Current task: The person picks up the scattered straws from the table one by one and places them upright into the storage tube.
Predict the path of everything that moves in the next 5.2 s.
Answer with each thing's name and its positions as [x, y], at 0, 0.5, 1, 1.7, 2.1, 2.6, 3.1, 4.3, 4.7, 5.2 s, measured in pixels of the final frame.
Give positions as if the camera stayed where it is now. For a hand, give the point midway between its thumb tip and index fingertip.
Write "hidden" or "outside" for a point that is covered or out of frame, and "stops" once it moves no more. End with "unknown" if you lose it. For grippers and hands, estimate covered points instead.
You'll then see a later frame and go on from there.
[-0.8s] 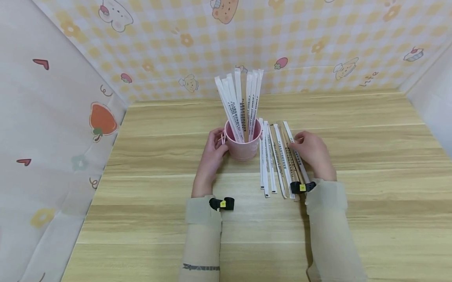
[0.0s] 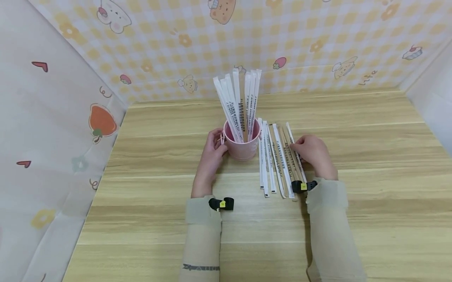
white paper-wrapped straw: [297, 157] [302, 150] [302, 132] [307, 87] [302, 84] [277, 94] [266, 99] [256, 107] stops
right hand: [292, 148] [297, 139] [298, 120] [299, 91] [291, 88] [275, 93] [262, 102] [252, 113] [270, 106] [290, 118]

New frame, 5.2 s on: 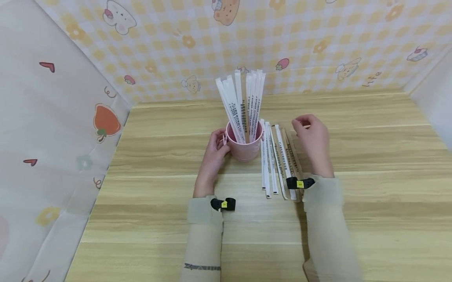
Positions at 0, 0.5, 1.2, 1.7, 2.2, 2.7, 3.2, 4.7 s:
brown paper-wrapped straw: [295, 159] [295, 159] [295, 160] [294, 160] [294, 160] [297, 153] [309, 132] [274, 103]
right hand: [293, 119] [292, 134] [289, 146] [288, 149] [289, 151] [292, 141] [303, 115] [271, 99]

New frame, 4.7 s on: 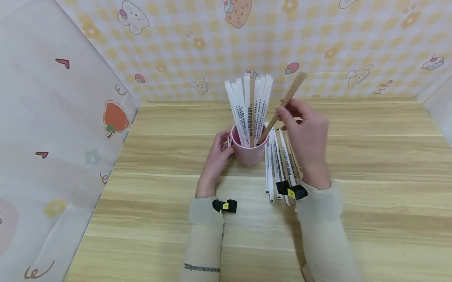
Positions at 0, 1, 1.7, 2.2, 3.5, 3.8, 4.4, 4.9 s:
brown paper-wrapped straw: [281, 109] [267, 114] stops
brown paper-wrapped straw: [296, 164] [296, 164] [296, 164] [296, 164] [300, 151] [300, 131] [322, 83] [292, 93]
right hand: [278, 105] [264, 121] [290, 128] [292, 147] [297, 139] [299, 122] [310, 92] [286, 99]

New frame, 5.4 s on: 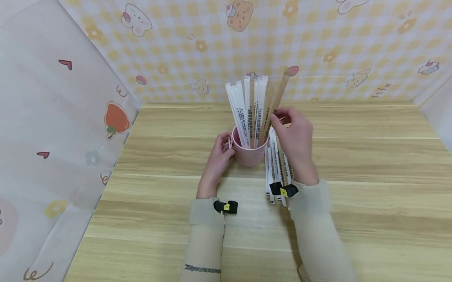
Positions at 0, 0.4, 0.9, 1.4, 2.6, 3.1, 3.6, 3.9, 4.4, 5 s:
brown paper-wrapped straw: [275, 107] [268, 116] [267, 114] [267, 114] [267, 114] [267, 114] [267, 114] [267, 114] [267, 114] hidden
brown paper-wrapped straw: [290, 167] [290, 167] [290, 167] [290, 167] [295, 163] [301, 132] [322, 111] [318, 107] [284, 115] [271, 116]
right hand: [272, 113] [266, 123] [277, 125] [287, 142] [292, 152] [301, 117] [334, 101] [330, 100] [291, 106] [271, 117]

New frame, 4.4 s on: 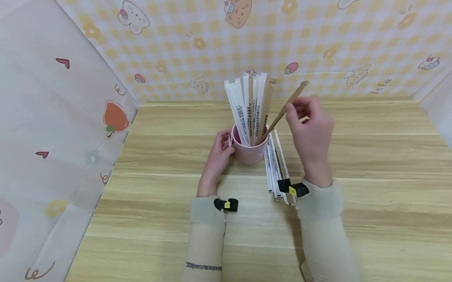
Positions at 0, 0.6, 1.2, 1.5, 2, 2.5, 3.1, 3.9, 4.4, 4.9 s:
brown paper-wrapped straw: [283, 112] [270, 114] stops
brown paper-wrapped straw with dark tip: [281, 164] [281, 164] [281, 164] [281, 164] [280, 163] [280, 163] [286, 141] [319, 102] [319, 98] [287, 108]
right hand: [291, 104] [270, 115] [278, 129] [276, 142] [275, 147] [275, 146] [285, 125] [327, 98] [326, 97] [293, 103]

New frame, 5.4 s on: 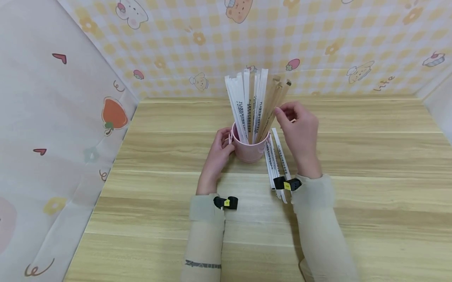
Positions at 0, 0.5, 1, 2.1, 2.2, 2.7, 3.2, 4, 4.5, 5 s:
white paper-wrapped straw: [285, 164] [285, 164] [285, 164] [285, 163] [285, 163] [288, 159] [294, 138] [324, 101] [324, 97] [300, 105]
right hand: [277, 109] [277, 109] [280, 120] [278, 144] [278, 144] [282, 141] [293, 116] [334, 93] [336, 93] [309, 96]

